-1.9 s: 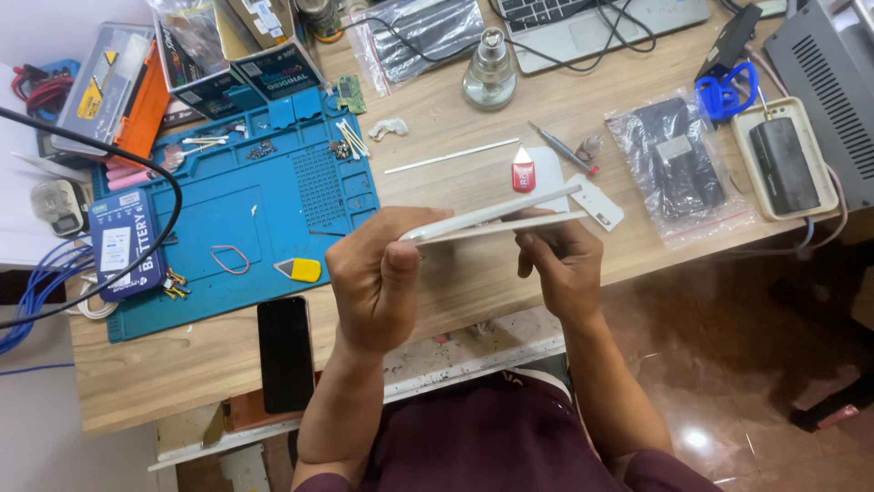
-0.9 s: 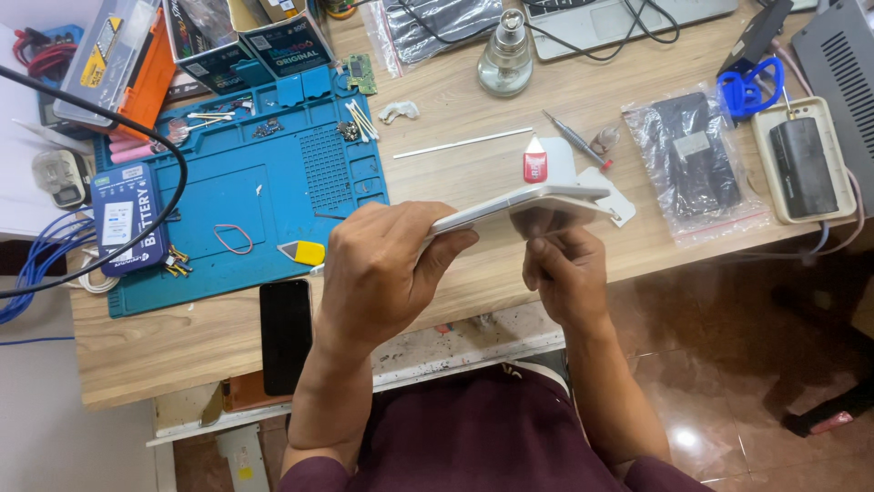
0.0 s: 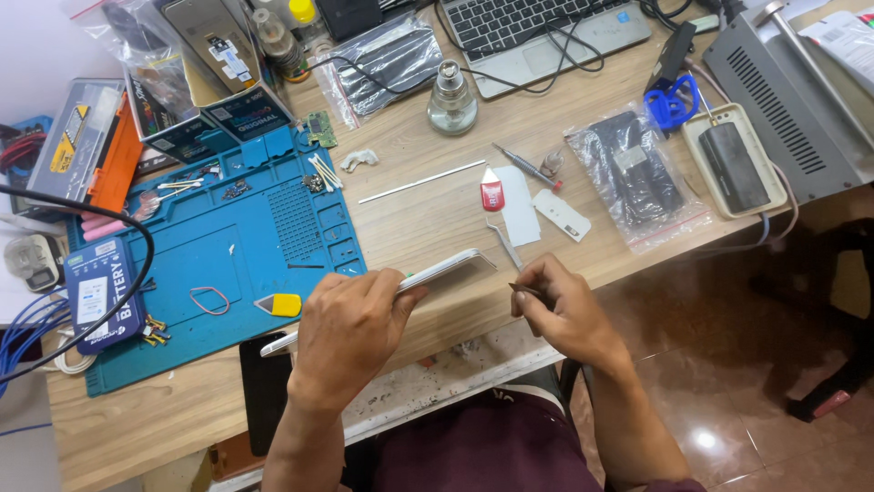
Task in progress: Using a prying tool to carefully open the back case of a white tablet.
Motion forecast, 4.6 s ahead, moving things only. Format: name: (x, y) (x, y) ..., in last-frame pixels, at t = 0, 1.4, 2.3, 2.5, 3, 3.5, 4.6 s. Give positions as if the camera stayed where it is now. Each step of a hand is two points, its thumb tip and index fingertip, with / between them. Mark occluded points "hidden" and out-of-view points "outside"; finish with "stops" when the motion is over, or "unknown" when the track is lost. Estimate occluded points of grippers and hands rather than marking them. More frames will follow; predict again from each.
white tablet body: (423, 284) (466, 306) (422, 293) (418, 299) (408, 302) (403, 303) (399, 305)
white MITO tablet back cover: (403, 284) (436, 286) (415, 293) (412, 298) (402, 302) (397, 305) (392, 307)
black prying pick with metal tip: (530, 291) hidden (510, 265) (509, 267) (496, 271) hidden hidden
left hand: (425, 291)/(395, 298) (458, 286)/(435, 295) (457, 282)/(429, 306) (454, 284)/(425, 310) (456, 289)/(425, 305) stops
right hand: (519, 296)/(515, 287) (523, 267)/(519, 260) (516, 266)/(514, 260) (518, 270)/(515, 269) (513, 272)/(503, 280) (513, 274)/(500, 279) (502, 267)/(493, 272)

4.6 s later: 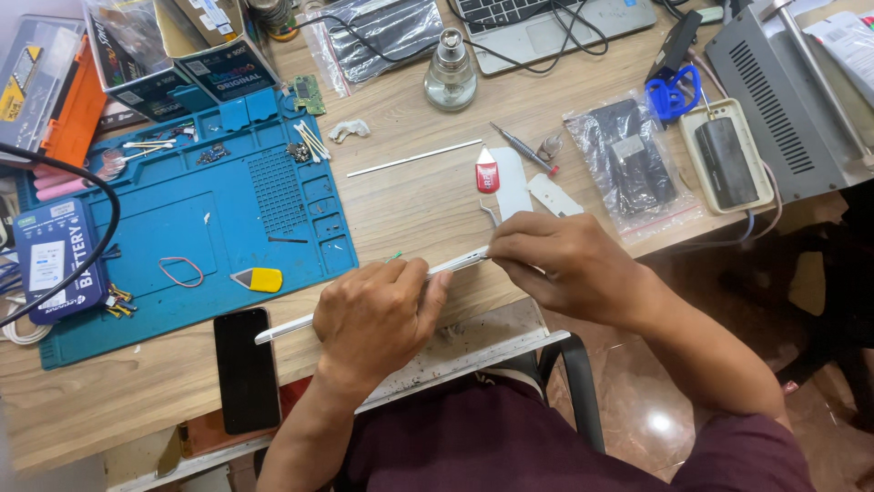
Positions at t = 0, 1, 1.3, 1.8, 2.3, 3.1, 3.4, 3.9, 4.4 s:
white tablet body: (389, 287) (376, 290) (372, 293) (372, 291) (369, 296) (363, 290) (357, 294) (352, 292) (354, 301)
white MITO tablet back cover: (382, 288) (369, 290) (367, 293) (368, 291) (366, 294) (362, 285) (356, 289) (351, 288) (353, 296)
left hand: (445, 275)/(416, 289) (442, 267)/(412, 285) (443, 265)/(414, 285) (440, 266)/(411, 285) (436, 283)/(416, 255) (332, 308)/(325, 302) (333, 307)/(323, 302) (331, 305)/(321, 302) (333, 314)/(323, 311)
right hand: (500, 252)/(491, 257) (487, 258)/(480, 271) (470, 267)/(464, 269) (466, 266)/(465, 264) (468, 254)/(468, 265) (437, 262)/(437, 276) (400, 281)/(405, 289) (391, 287)/(392, 285) (391, 278)/(399, 289)

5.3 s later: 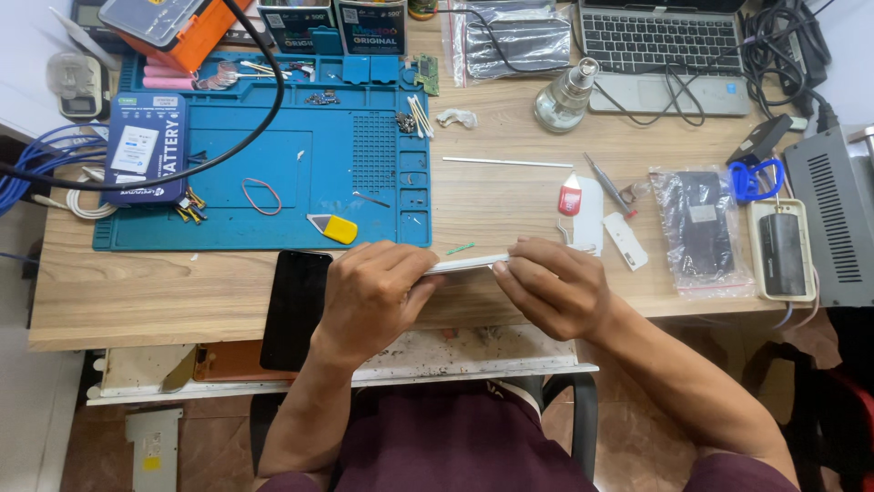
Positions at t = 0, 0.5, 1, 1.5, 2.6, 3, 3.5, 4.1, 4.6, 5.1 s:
white tablet body: (462, 267) (464, 269) (464, 266) (463, 268) (457, 275) (460, 278) (475, 279) (481, 279) (480, 283) (493, 277)
white MITO tablet back cover: (462, 262) (464, 263) (465, 262) (463, 264) (457, 269) (460, 272) (474, 272) (480, 267) (479, 274) (487, 263)
black prying pick with metal tip: (493, 267) (491, 268) (484, 268) hidden hidden (451, 276) hidden hidden (452, 273) (611, 233)
left hand: (439, 275)/(436, 267) (440, 277)/(437, 269) (440, 275)/(437, 267) (440, 276)/(439, 269) (439, 283)/(406, 238) (428, 281)/(389, 264) (396, 290)/(393, 277) (399, 289)/(396, 274) (404, 285)/(401, 276) (403, 281)/(402, 270)
right hand: (505, 273)/(495, 274) (509, 277)/(495, 273) (499, 275)/(494, 278) (482, 278)/(480, 279) (482, 268)/(489, 281) (457, 286)/(458, 292) (412, 297)/(418, 298) (420, 281)/(427, 283) (440, 277)/(443, 277) (632, 255)/(622, 232)

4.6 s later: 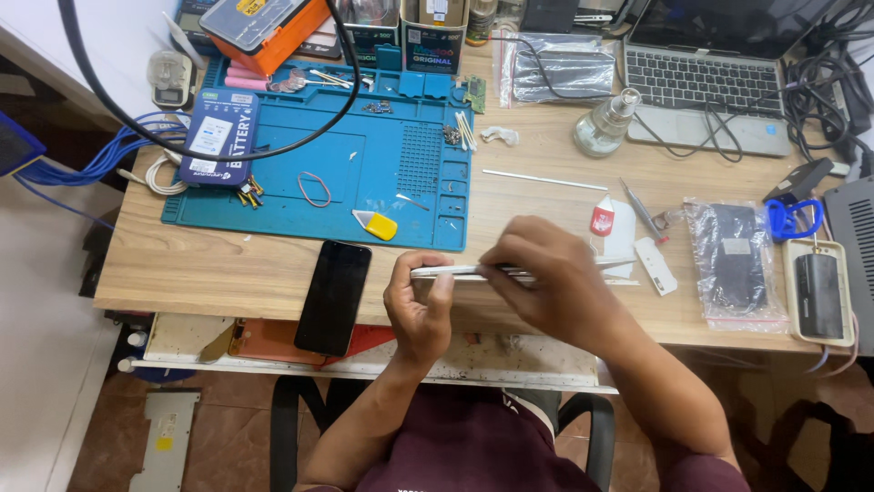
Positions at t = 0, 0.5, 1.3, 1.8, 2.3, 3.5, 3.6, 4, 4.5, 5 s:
white tablet body: (519, 276) (526, 277) (531, 332) (508, 324) (505, 334) (504, 328) (504, 327) (505, 315) (504, 273) (504, 270)
white MITO tablet back cover: (519, 268) (525, 262) (527, 302) (508, 312) (505, 323) (502, 319) (502, 317) (505, 307) (504, 264) (504, 261)
black prying pick with metal tip: (489, 271) (644, 253) (627, 263) stops
tiny grey tablet part: hidden hidden hidden hidden hidden (584, 276) (599, 300) (594, 325) (586, 297) (581, 295)
left hand: (447, 273)/(443, 265) (445, 270)/(444, 260) (451, 332)/(447, 300) (421, 347)/(411, 303) (440, 345)/(437, 322) (433, 340)/(435, 314) (434, 338)/(432, 315) (439, 327)/(416, 290) (439, 271)/(419, 248) (438, 267)/(416, 247)
right hand: (483, 266)/(487, 265) (664, 273)/(655, 251) (662, 307)/(605, 295) (594, 346)/(588, 319) (598, 333)/(593, 317) (590, 280)/(586, 277) (605, 305)/(601, 302) (598, 334)/(592, 330) (588, 301)/(583, 299) (583, 301)/(579, 297)

